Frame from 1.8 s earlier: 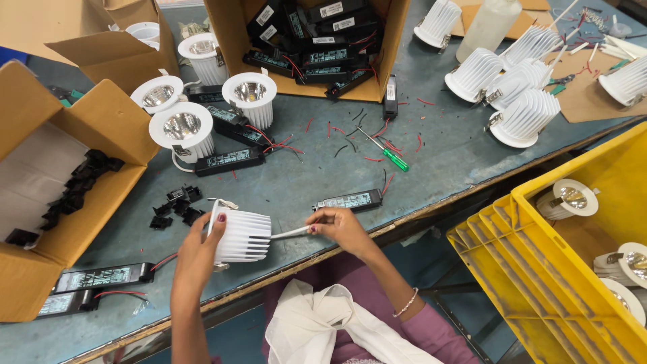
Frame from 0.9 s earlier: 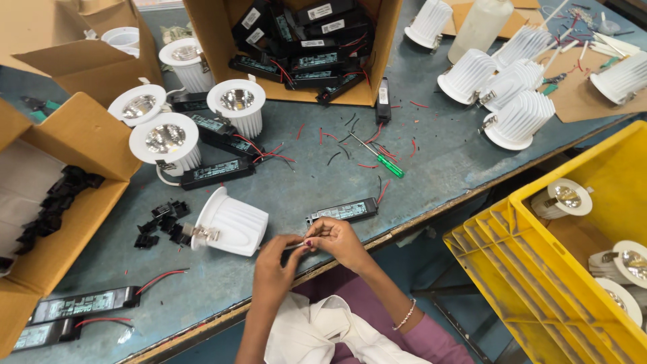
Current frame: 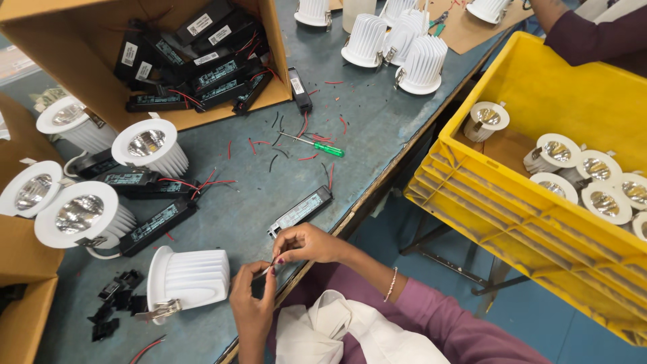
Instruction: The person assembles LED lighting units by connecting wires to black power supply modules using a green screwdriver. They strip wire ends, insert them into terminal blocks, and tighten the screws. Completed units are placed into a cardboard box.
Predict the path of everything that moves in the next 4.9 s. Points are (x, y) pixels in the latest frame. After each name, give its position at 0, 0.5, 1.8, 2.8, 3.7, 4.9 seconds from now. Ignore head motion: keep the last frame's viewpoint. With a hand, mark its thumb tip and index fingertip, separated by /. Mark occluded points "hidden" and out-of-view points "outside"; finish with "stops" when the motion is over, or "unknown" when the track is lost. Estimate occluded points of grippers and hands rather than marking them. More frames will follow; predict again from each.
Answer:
white ribbed LED downlight with cable: (188, 280) (189, 273) (184, 268) (179, 282) (173, 297) (189, 274)
left hand: (271, 271)/(267, 268) (270, 263)/(266, 257) (261, 258)/(259, 253) (258, 277)/(255, 272) (255, 309)/(250, 301) (271, 280)/(267, 275)
right hand: (281, 262)/(278, 258) (281, 247)/(279, 243) (276, 250)/(273, 246) (276, 262)/(270, 259) (278, 279)/(271, 274) (283, 262)/(284, 261)

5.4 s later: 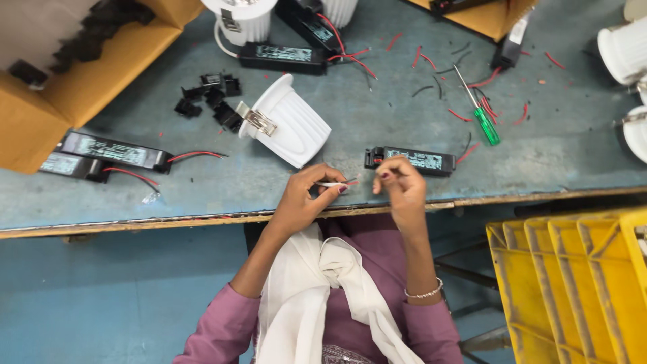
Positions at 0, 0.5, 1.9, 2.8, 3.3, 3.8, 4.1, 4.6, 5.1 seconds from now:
white ribbed LED downlight with cable: (287, 123) (290, 127) (289, 130) (285, 129) (289, 123) (296, 119) (296, 118) (300, 113) (302, 112)
left hand: (343, 188)/(343, 183) (342, 200)/(343, 197) (340, 202)/(341, 203) (336, 195)/(335, 195) (336, 190)/(337, 190) (344, 182)/(344, 182) (345, 176)/(345, 175) (346, 171)/(346, 169) (348, 168)/(349, 165)
right hand: (379, 171)/(376, 174) (361, 197)/(360, 186) (374, 206)/(363, 194) (361, 197)/(353, 185) (362, 196)/(356, 189) (377, 174)/(380, 178) (369, 193)/(366, 171) (369, 174)/(365, 164) (370, 174)/(371, 159)

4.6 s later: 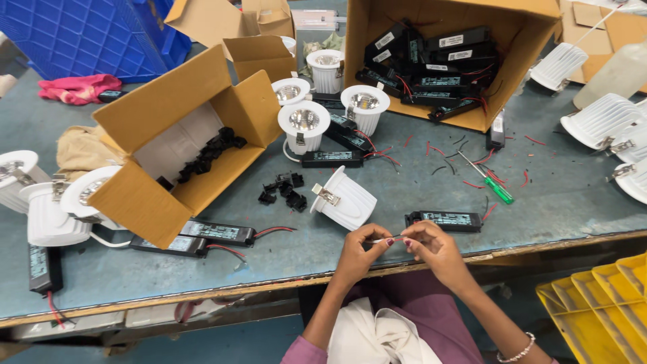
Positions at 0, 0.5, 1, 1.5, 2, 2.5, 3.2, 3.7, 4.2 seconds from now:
white ribbed LED downlight with cable: (345, 200) (347, 199) (343, 201) (341, 205) (337, 209) (334, 210) (342, 208) (348, 211) (348, 218)
black power supply module: (444, 220) (444, 220) (444, 220) (444, 220) (444, 220) (444, 220) (444, 220) (412, 246) (418, 239)
green-handled screwdriver: (489, 181) (489, 181) (489, 181) (489, 181) (489, 181) (489, 181) (506, 210) (436, 242) (501, 257)
left hand: (389, 242)/(388, 241) (390, 240)/(390, 238) (384, 245)/(386, 242) (382, 247)/(383, 246) (376, 244)/(377, 242) (376, 247)/(377, 242) (391, 241)/(392, 233) (387, 258)/(386, 252) (392, 273)/(388, 265)
right hand: (409, 244)/(404, 237) (410, 242)/(409, 230) (410, 250)/(409, 244) (457, 243)/(461, 241) (443, 216)/(449, 212) (505, 194)/(521, 182) (483, 210)/(485, 194) (425, 257)/(428, 240) (560, 234)/(546, 259)

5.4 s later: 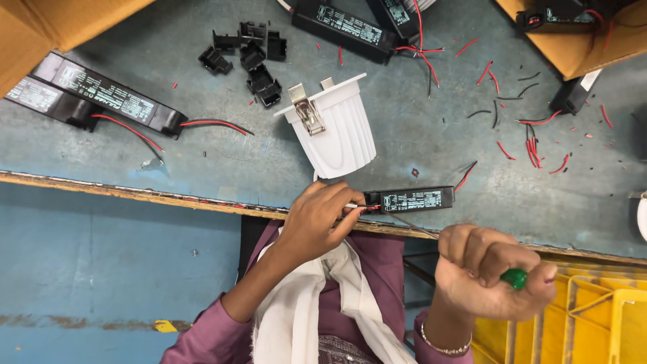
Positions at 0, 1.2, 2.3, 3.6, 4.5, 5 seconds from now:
green-handled screwdriver: (467, 253) (457, 243) (456, 248) (469, 235) (458, 231) (456, 227)
right hand: (559, 269)/(492, 281) (513, 253)/(487, 261) (510, 267)/(489, 268) (538, 244)/(505, 249) (516, 240)/(494, 250) (505, 223)/(488, 238)

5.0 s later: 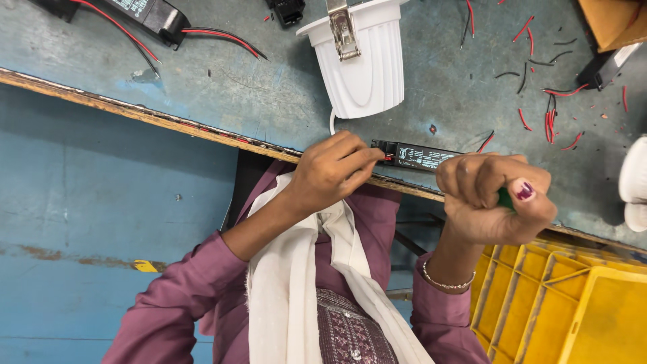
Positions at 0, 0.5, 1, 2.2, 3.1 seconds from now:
white ribbed LED downlight with cable: (358, 59) (357, 59) (355, 60) (352, 52) (353, 34)
green-handled screwdriver: (473, 186) (472, 188) (475, 188) (471, 183) (495, 109)
left hand: (371, 165)/(378, 155) (372, 167)/(375, 158) (375, 170)/(379, 155) (376, 152)/(371, 149) (367, 131)/(371, 123)
right hand: (526, 187)/(498, 203) (525, 192)/(496, 207) (527, 195)/(497, 206) (514, 188)/(488, 198) (495, 147)/(506, 146)

